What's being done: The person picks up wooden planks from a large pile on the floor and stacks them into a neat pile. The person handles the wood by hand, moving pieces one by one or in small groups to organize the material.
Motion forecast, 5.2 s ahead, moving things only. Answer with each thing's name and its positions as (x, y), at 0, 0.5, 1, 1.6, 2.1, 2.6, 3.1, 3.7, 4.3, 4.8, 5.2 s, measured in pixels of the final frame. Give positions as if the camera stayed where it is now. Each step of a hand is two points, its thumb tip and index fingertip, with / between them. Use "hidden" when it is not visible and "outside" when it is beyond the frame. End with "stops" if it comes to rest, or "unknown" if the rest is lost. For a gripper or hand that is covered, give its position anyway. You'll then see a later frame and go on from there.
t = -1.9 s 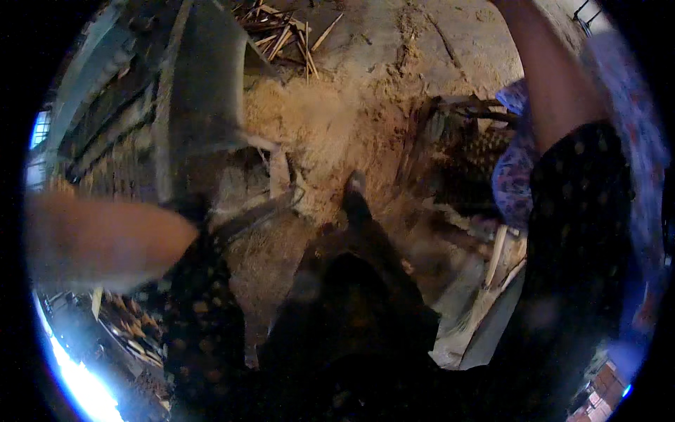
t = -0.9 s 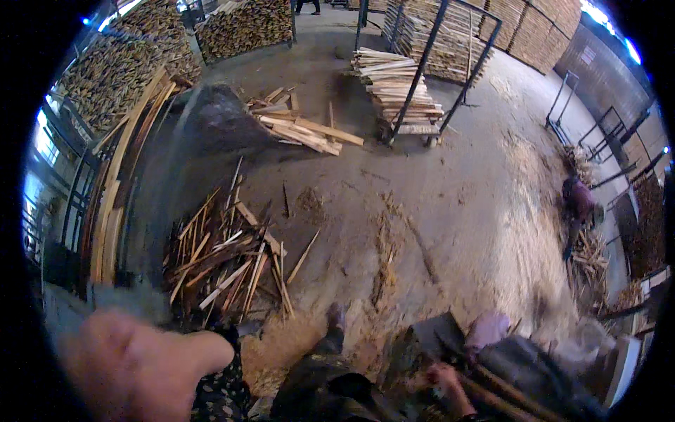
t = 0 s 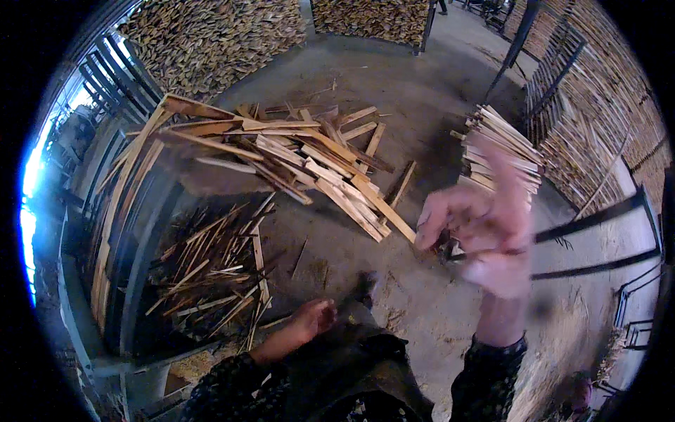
pale speckled plank: hidden hidden hidden hidden (285, 115) (285, 115) (285, 115) (280, 116) (319, 100) (341, 90) (348, 83)
tan plank with bark back: hidden hidden hidden hidden hidden (285, 118) (285, 118) (282, 118) (331, 117) (343, 101) (353, 87)
left hand: (321, 301)/(333, 305) (368, 207)/(375, 210) (390, 130)/(396, 133) (384, 81)/(388, 82) (368, 72)/(367, 73) (393, 79)/(391, 84) (368, 114)/(367, 124) (306, 142)/(307, 153) (349, 81)/(353, 91) (351, 74)/(358, 91) (351, 62)/(362, 79)
right hand: (462, 270)/(458, 155) (432, 165)/(434, 150) (489, 51)/(495, 48) (439, 86)/(438, 89) (357, 1)/(352, 1) (355, 55)/(353, 62) (325, 103)/(324, 108) (296, 134)/(297, 141) (336, 89)/(334, 97) (351, 84)/(349, 93) (352, 78)/(351, 89)

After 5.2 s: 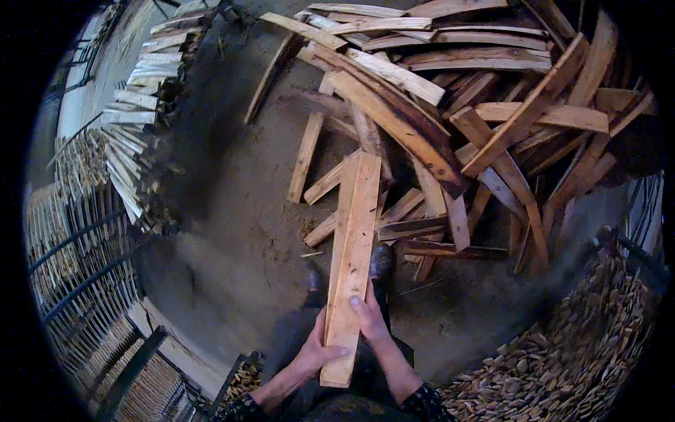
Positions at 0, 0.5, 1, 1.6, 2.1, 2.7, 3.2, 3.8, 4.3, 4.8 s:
pale speckled plank: (354, 264) (257, 274) (261, 276) (270, 263) (277, 239) (270, 245) stops
tan plank with bark back: (339, 248) hidden hidden hidden (259, 239) (231, 220) (231, 220) hidden hidden hidden
knotty half-round slab: (331, 223) (331, 223) (320, 228) (288, 234) stops
pale rough-edged plank: (369, 137) (369, 137) (369, 137) (369, 137) (352, 117) (346, 192) (295, 227) (273, 247) (271, 263) (320, 239)
orange plank with dark end: (392, 127) (392, 127) (392, 127) (392, 127) (392, 127) (392, 127) (359, 121) (270, 222) (264, 223) (264, 223)
left hand: (346, 346)/(325, 302) (276, 320)/(264, 306) (288, 314)/(282, 306) (296, 296)/(290, 288) (310, 266)/(306, 263) (338, 264)/(347, 243) (302, 284)/(300, 270) (291, 278)/(291, 270) (299, 291)/(279, 284) (346, 304)/(341, 293)
right hand: (349, 302)/(354, 276) (338, 283)/(343, 274) (336, 224)/(341, 223) (310, 246)/(312, 240) (351, 154)/(366, 134) (339, 299)/(355, 270) (410, 173)/(412, 144) (300, 266)/(306, 245) (290, 277)/(294, 259) (322, 270)/(322, 263)

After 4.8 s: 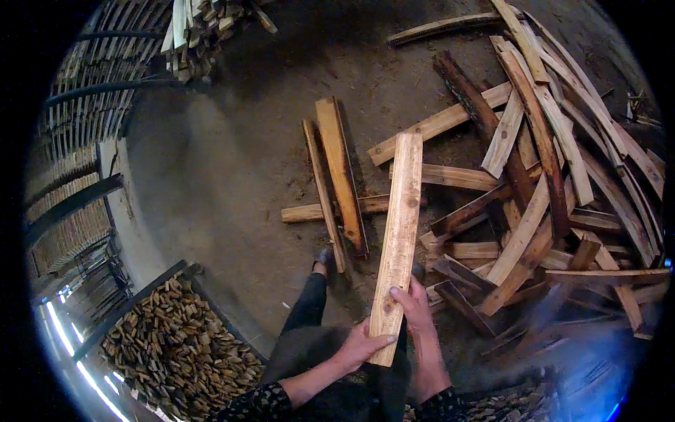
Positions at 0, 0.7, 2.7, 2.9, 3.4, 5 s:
pale rough-edged plank: (401, 243) (306, 221) (485, 321) (482, 328) (488, 332) hidden
orange plank with dark end: (340, 169) (344, 163) (487, 348) (487, 356) (496, 356) (479, 375)
narrow orange-brown plank: hidden hidden (504, 312) (500, 325) (497, 343) (468, 359)
left hand: (390, 334)/(381, 311) (322, 294)/(312, 285) (465, 358)/(460, 356) (466, 363)/(461, 361) (472, 365)/(467, 363) (470, 333)/(476, 323)
right hand: (393, 287)/(392, 273) (357, 239)/(377, 214) (494, 351)/(507, 349) (488, 359)/(500, 358) (486, 376)/(485, 370) (470, 371)/(474, 370)

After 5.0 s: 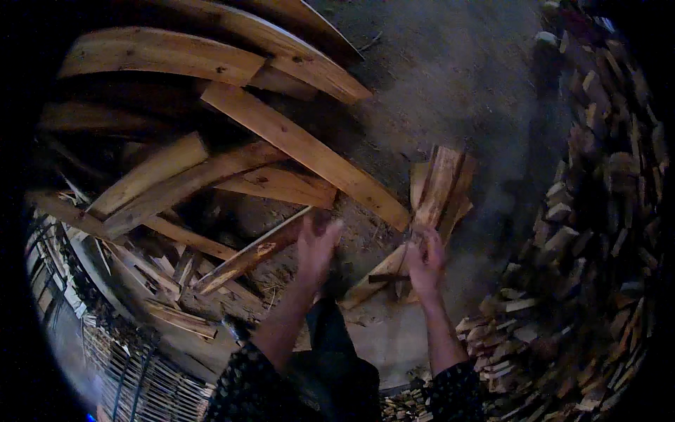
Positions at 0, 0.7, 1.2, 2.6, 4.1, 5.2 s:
smooth reddish-tan plank: (311, 153) (311, 210) (173, 288) (186, 321) stops
thin brown plank: hidden (321, 214) (381, 234) hidden hidden hidden
wide plank with dark knots: (195, 185) (195, 185) (195, 185) (195, 185) (256, 296) (341, 235)
dark reddish bark slab: (258, 251) (258, 251) (258, 251) (258, 251) (258, 251) (193, 299)
left hand: (321, 228)/(310, 212) (313, 241)/(304, 222) (201, 357)/(191, 332) (200, 376)/(207, 364) (186, 350)/(192, 338) (212, 316)/(219, 299)
right hand: (407, 244)/(420, 227) (327, 297)/(333, 269) (384, 301)/(406, 275) (194, 351)/(196, 333) (281, 418)/(291, 405) (276, 197)/(299, 170)

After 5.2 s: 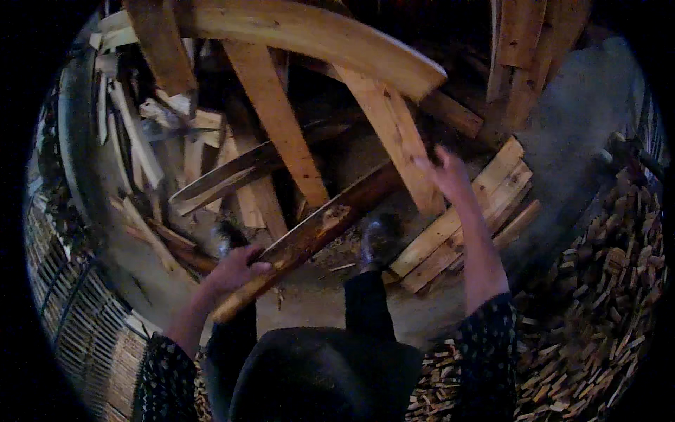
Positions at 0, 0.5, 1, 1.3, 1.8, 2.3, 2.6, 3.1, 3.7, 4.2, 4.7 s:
dark reddish bark slab: (311, 237) (389, 277) (418, 222) (442, 226) hidden hidden hidden hidden hidden hidden hidden
light tan plank: (395, 132) (472, 272) (499, 202) (499, 202) (499, 202) hidden hidden hidden hidden hidden hidden
yellowish bevelled plank: (290, 32) (290, 32) (290, 32) (290, 32) (269, 109) (472, 242) (476, 199) stops
long knotty tan slab: (160, 42) (160, 42) (160, 42) (160, 42) (160, 42) (215, 44) (197, 67) (74, 280) (112, 288) (147, 259) (147, 259)
flat orange plank: (276, 121) (276, 121) (276, 121) (276, 121) (276, 121) (276, 121) (276, 121) (257, 248) (137, 281) (151, 249) (151, 249)
dark grey bark-edged slab: (248, 169) (248, 169) (248, 169) (248, 169) (248, 169) (248, 169) (248, 169) (248, 169) (248, 169) (265, 226) (494, 228)
left hand: (263, 262)/(270, 240) (356, 309)/(359, 286) (381, 273)/(383, 257) (390, 256)/(383, 229) (308, 159)/(315, 146) (271, 146)/(281, 136) (288, 159)/(282, 145) outside/(306, 379) (181, 346)/(184, 334) (187, 309)/(187, 300) (256, 210)/(226, 189)
right hand: (420, 160)/(439, 148) (449, 329)/(446, 320) (468, 263)/(462, 255) (448, 240)/(446, 226) (338, 113)/(350, 89) (467, 282)/(475, 270) (436, 211)/(449, 185) (292, 305)/(303, 244) (158, 255)/(176, 239) (260, 225)/(267, 220) (488, 281)/(500, 275)

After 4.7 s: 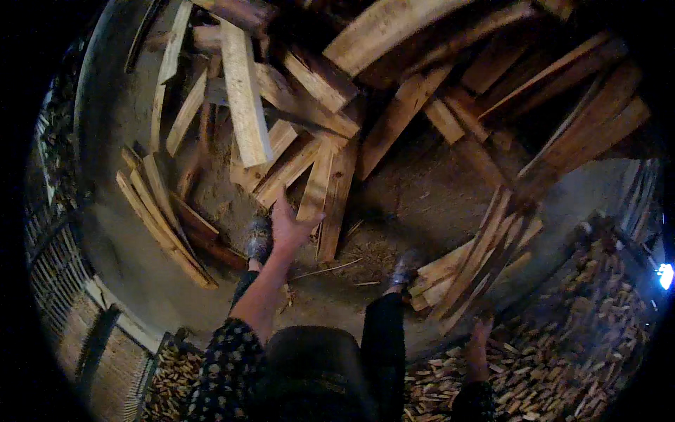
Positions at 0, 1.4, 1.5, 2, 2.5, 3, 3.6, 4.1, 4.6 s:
wide cream plank: (315, 185) (235, 336) (197, 334) (182, 282) (161, 213) stops
pale plank with split end: (337, 195) (291, 336) (217, 316) (147, 293) (500, 273) (527, 248) stops
pale rough-sawn plank: (287, 172) (287, 172) (287, 172) (287, 172) (287, 172) (281, 134) (322, 296) (251, 230) (341, 296)
pinkish plank with small knots: (399, 118) (399, 118) (399, 118) (399, 118) (399, 118) (414, 121) (363, 282) (176, 279) (248, 318)
left hand: (320, 216)/(289, 186) (272, 404)/(272, 388) (240, 398)/(239, 383) (244, 374)/(239, 360) (300, 192)/(302, 191) (282, 134)/(290, 132) (330, 413)/(338, 400) (275, 407)/(292, 379) outside/(287, 390)
right hand: (476, 313)/(485, 310) (347, 405)/(349, 377) (291, 382)/(293, 352) (224, 339)/(224, 311) (481, 304)/(487, 294) (388, 155)/(393, 145) (427, 402)/(422, 372) (261, 399)/(265, 358) (356, 413)/(346, 397)

